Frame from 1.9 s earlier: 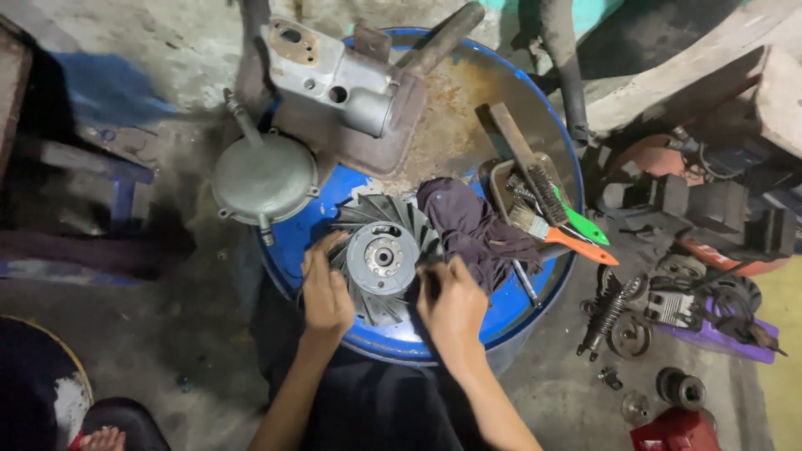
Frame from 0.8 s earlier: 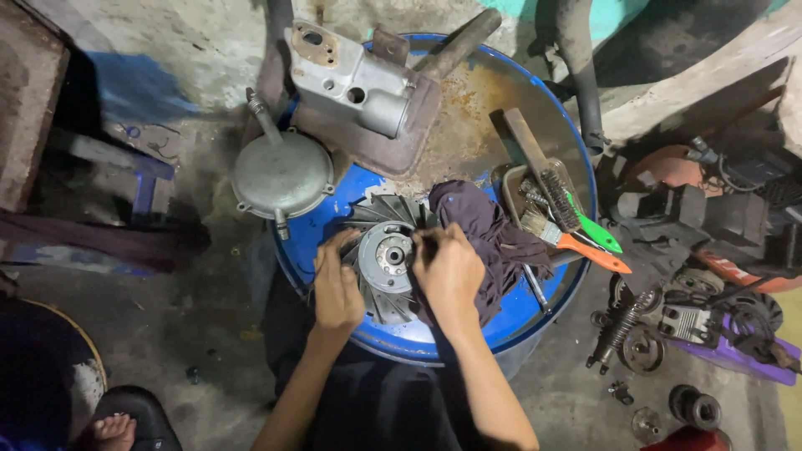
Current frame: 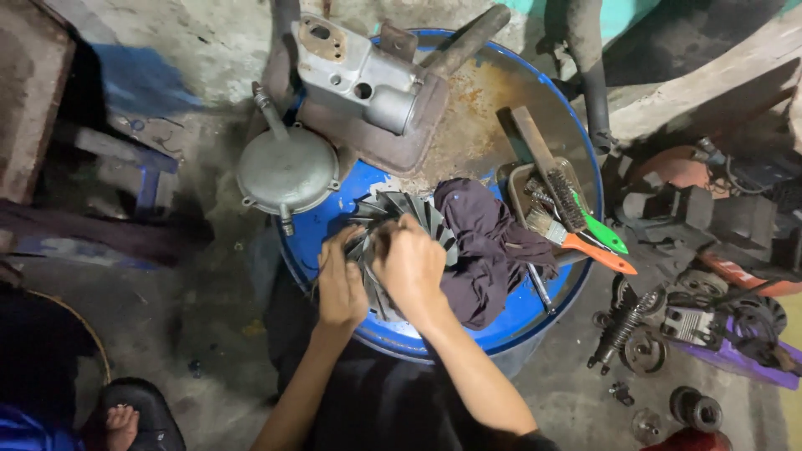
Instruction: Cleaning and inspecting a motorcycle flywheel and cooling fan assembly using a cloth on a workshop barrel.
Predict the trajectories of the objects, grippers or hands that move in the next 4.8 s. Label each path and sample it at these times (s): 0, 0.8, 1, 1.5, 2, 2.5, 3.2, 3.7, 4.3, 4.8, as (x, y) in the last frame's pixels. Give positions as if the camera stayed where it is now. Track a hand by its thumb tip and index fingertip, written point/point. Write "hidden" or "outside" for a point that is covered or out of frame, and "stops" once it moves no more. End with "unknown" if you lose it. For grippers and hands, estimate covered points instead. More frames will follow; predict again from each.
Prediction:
small dark sandpaper piece: (381, 231) (409, 275) (384, 252) (414, 227) (430, 275) (377, 231) (427, 275) (377, 231) (440, 273) (375, 243)
right hand: (377, 241)/(387, 243) (403, 287)/(406, 287) (375, 268)/(379, 268) (408, 230)/(413, 229) (426, 283)/(428, 281) (373, 242)/(383, 245) (415, 292)/(421, 292) (372, 247)/(379, 246) (429, 287)/(434, 290) (369, 262)/(375, 265)

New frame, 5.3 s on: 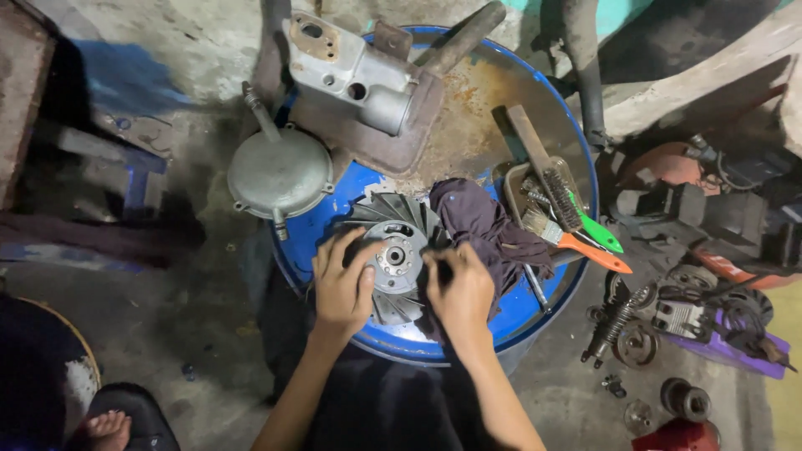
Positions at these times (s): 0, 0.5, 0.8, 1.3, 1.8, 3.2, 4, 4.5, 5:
small dark sandpaper piece: (440, 256) (410, 280) (416, 276) (417, 251) (416, 277) (454, 247) (437, 278) (422, 231) (384, 226)
left hand: (368, 269)/(384, 244) (386, 271)/(396, 258) (384, 271)/(395, 258) (387, 270)/(393, 260) (383, 269)/(394, 260) (398, 302)/(368, 257) (402, 306)/(339, 261) (394, 299)/(347, 263) (397, 300)/(347, 263)
right hand: (428, 262)/(432, 264) (400, 295)/(405, 299) (405, 287)/(411, 288) (406, 257)/(408, 256) (408, 288)/(404, 287) (441, 244)/(444, 244) (428, 290)/(427, 286) (418, 233)/(414, 235) (381, 231)/(377, 232)

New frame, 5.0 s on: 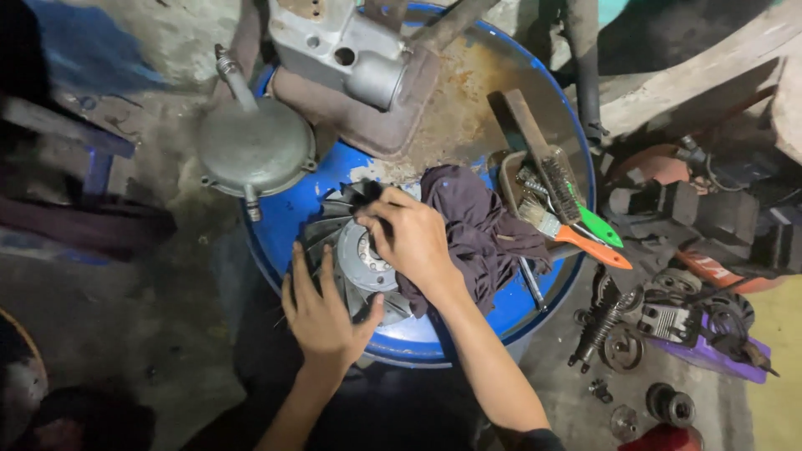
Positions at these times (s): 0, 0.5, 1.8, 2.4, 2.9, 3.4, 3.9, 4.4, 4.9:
small dark sandpaper piece: (368, 209) (347, 228) (402, 267) (399, 208) (418, 260) (411, 255) (407, 204) (430, 260) (405, 213)
left hand: (380, 292)/(325, 250) (382, 297)/(323, 255) (382, 297)/(327, 252) (382, 296)/(326, 252) (383, 288)/(329, 245) (378, 286)/(337, 237) stops
right hand: (365, 213)/(361, 216) (349, 238)/(349, 239) (393, 285)/(396, 286) (391, 220)/(392, 220) (409, 267)/(413, 264) (401, 271)/(408, 263) (401, 218)/(405, 218) (423, 268)/(423, 268) (398, 219)/(403, 219)

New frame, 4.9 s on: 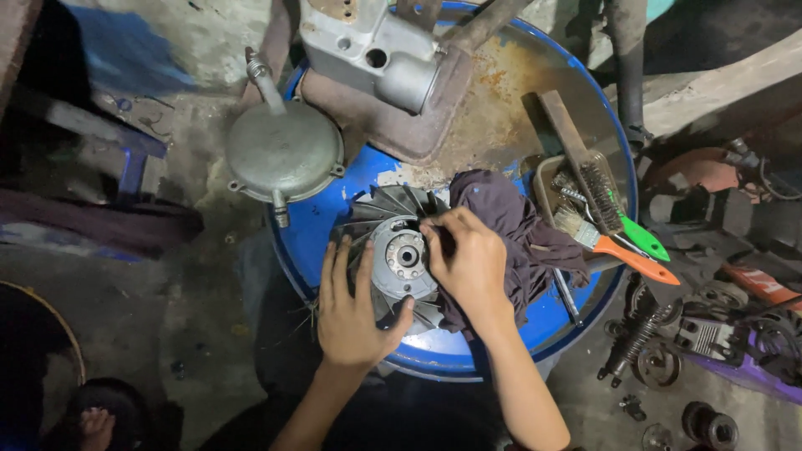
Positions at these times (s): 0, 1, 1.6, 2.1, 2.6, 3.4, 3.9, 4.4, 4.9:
small dark sandpaper piece: (434, 220) (435, 218) (447, 280) (443, 244) (442, 248) (435, 218) (442, 254) (444, 262) (445, 237)
left hand: (410, 297)/(369, 244) (408, 296)/(393, 262) (408, 296)/(391, 258) (407, 293)/(393, 260) (407, 296)/(392, 261) (408, 296)/(382, 260) (409, 295)/(382, 259) (410, 295)/(381, 259) (428, 346)/(380, 261)
right hand: (426, 226)/(431, 227) (431, 225)/(435, 225) (440, 293)/(438, 288) (440, 252)/(440, 252) (439, 255)/(438, 255) (438, 223)/(432, 228) (441, 260)/(445, 267) (441, 268)/(441, 271) (443, 245)/(448, 248)

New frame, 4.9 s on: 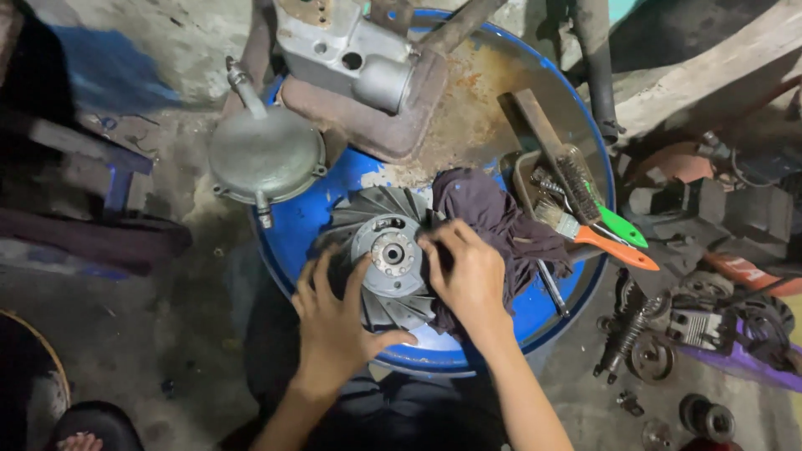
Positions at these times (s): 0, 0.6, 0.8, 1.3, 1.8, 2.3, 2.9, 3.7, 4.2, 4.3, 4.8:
small dark sandpaper piece: (429, 232) (427, 268) (434, 233) (428, 250) (400, 292) (452, 259) (394, 298) (427, 232) (424, 276) (427, 266) (420, 220)
left hand: (417, 341)/(365, 259) (424, 343)/(367, 272) (412, 350)/(365, 268) (399, 346)/(362, 225) (371, 312)/(361, 237) (408, 340)/(360, 235) (385, 333)/(364, 236) (409, 343)/(362, 236) stops
right hand: (426, 240)/(432, 242) (424, 277)/(427, 281) (428, 236)/(434, 239) (424, 259)/(425, 259) (393, 303)/(388, 299) (445, 262)/(449, 264) (388, 310)/(385, 311) (421, 234)/(427, 235) (418, 284)/(415, 283) (420, 273)/(423, 273) (414, 224)/(418, 225)

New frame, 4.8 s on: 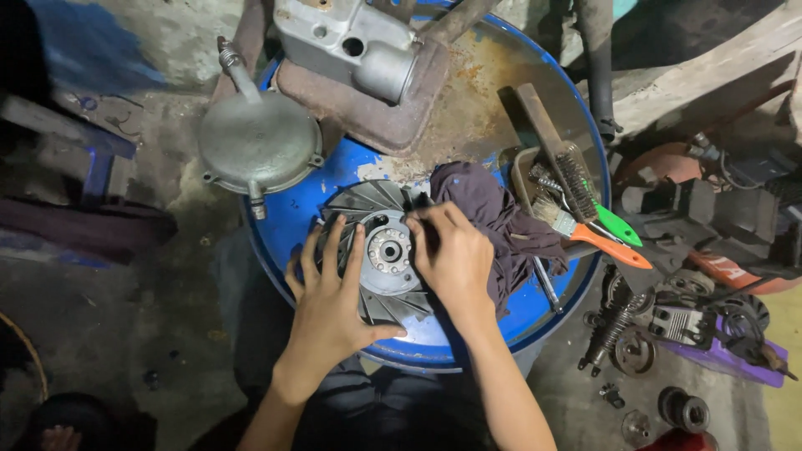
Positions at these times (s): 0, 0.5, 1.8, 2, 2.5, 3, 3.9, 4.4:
small dark sandpaper piece: (419, 213) (431, 265) (435, 255) (428, 223) (432, 238) (430, 251) (431, 255) (428, 238)
right hand: (413, 217)/(417, 218) (426, 273)/(430, 277) (426, 260)/(438, 269) (420, 224)/(427, 232) (424, 245)/(434, 252) (423, 257)/(431, 262) (426, 264)/(428, 267) (423, 246)/(428, 248)

